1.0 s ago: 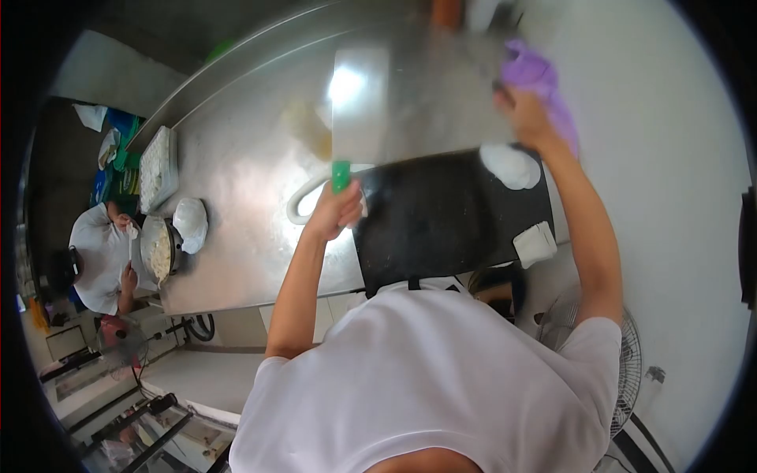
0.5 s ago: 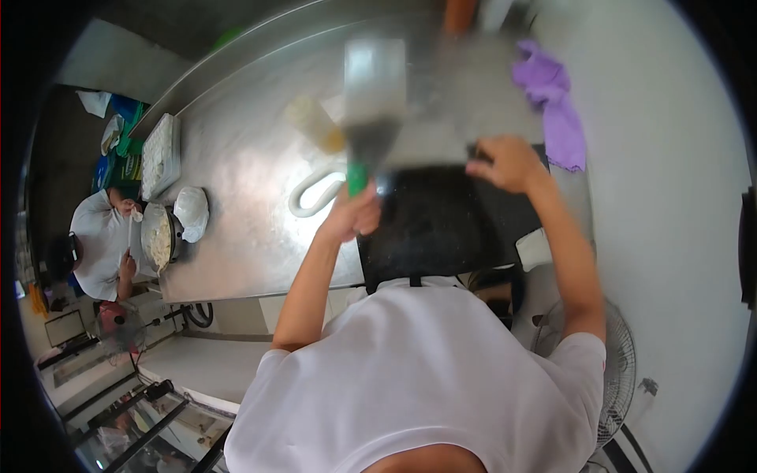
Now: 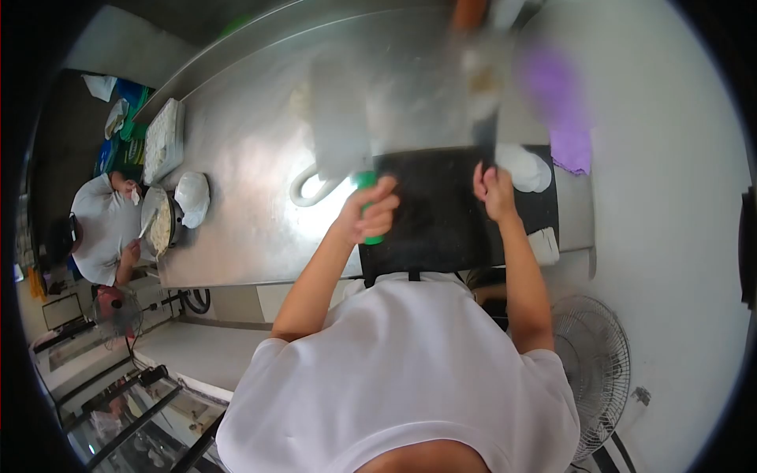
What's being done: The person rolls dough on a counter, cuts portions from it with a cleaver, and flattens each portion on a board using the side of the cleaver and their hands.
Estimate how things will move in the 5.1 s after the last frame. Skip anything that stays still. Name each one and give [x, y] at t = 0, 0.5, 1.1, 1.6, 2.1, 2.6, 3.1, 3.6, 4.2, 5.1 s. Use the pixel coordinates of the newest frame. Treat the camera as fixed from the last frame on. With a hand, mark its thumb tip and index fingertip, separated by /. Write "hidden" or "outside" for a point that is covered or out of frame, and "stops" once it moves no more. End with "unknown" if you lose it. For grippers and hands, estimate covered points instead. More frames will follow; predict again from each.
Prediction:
green-handled cleaver: [343, 128] [394, 124] [388, 115] [390, 126] [387, 107] [396, 131] [370, 143] [391, 165] [477, 214] [407, 230]
black-handled metal spatula: [484, 106] [407, 166] [414, 158] [441, 98] [539, 74] [460, 98] [477, 87] [458, 98] stops
long dough rope: [298, 187] [298, 187] [298, 187] [298, 187] [298, 187] [298, 187] [298, 187] [298, 187] [312, 182] [330, 174]
left hand: [380, 180]/[383, 187] [392, 217]/[384, 214] [393, 201]/[385, 197] [391, 192]/[384, 193] [368, 162]/[354, 160] [382, 176]/[379, 176] [378, 203]/[374, 210] [419, 222]/[408, 228] [367, 172]/[361, 162] [368, 209]/[373, 202]
right hand: [489, 165]/[476, 178] [453, 182]/[474, 165] [463, 163]/[478, 152] [469, 138]/[484, 137] [530, 91]/[534, 112] [489, 129]/[496, 129] [487, 114]/[502, 117] [414, 171]/[415, 174] [483, 232]/[483, 231] [422, 246]/[430, 244]

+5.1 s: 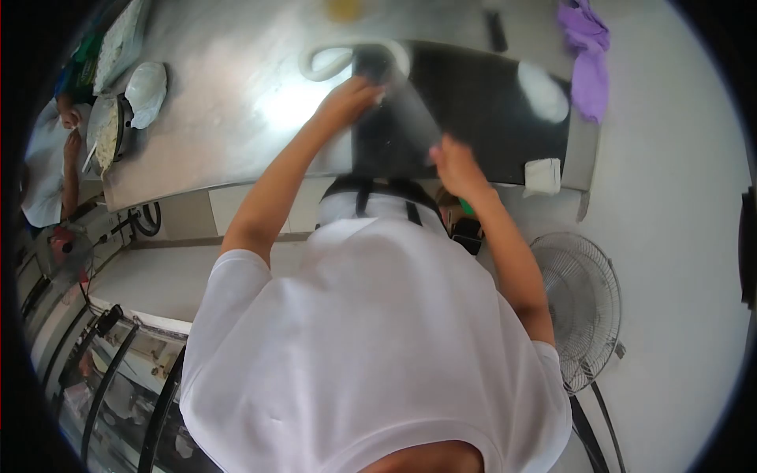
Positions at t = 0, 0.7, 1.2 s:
green-handled cleaver: [416, 123] [493, 219] [545, 233]
long dough rope: [331, 47] [354, 40] [354, 40]
small cut dough portion: [381, 95] [433, 157] hidden
left hand: [368, 95]/[378, 87] [433, 149]/[459, 139] [474, 176]/[492, 140]
right hand: [434, 144]/[441, 144] [468, 238]/[465, 238] [532, 231]/[518, 228]

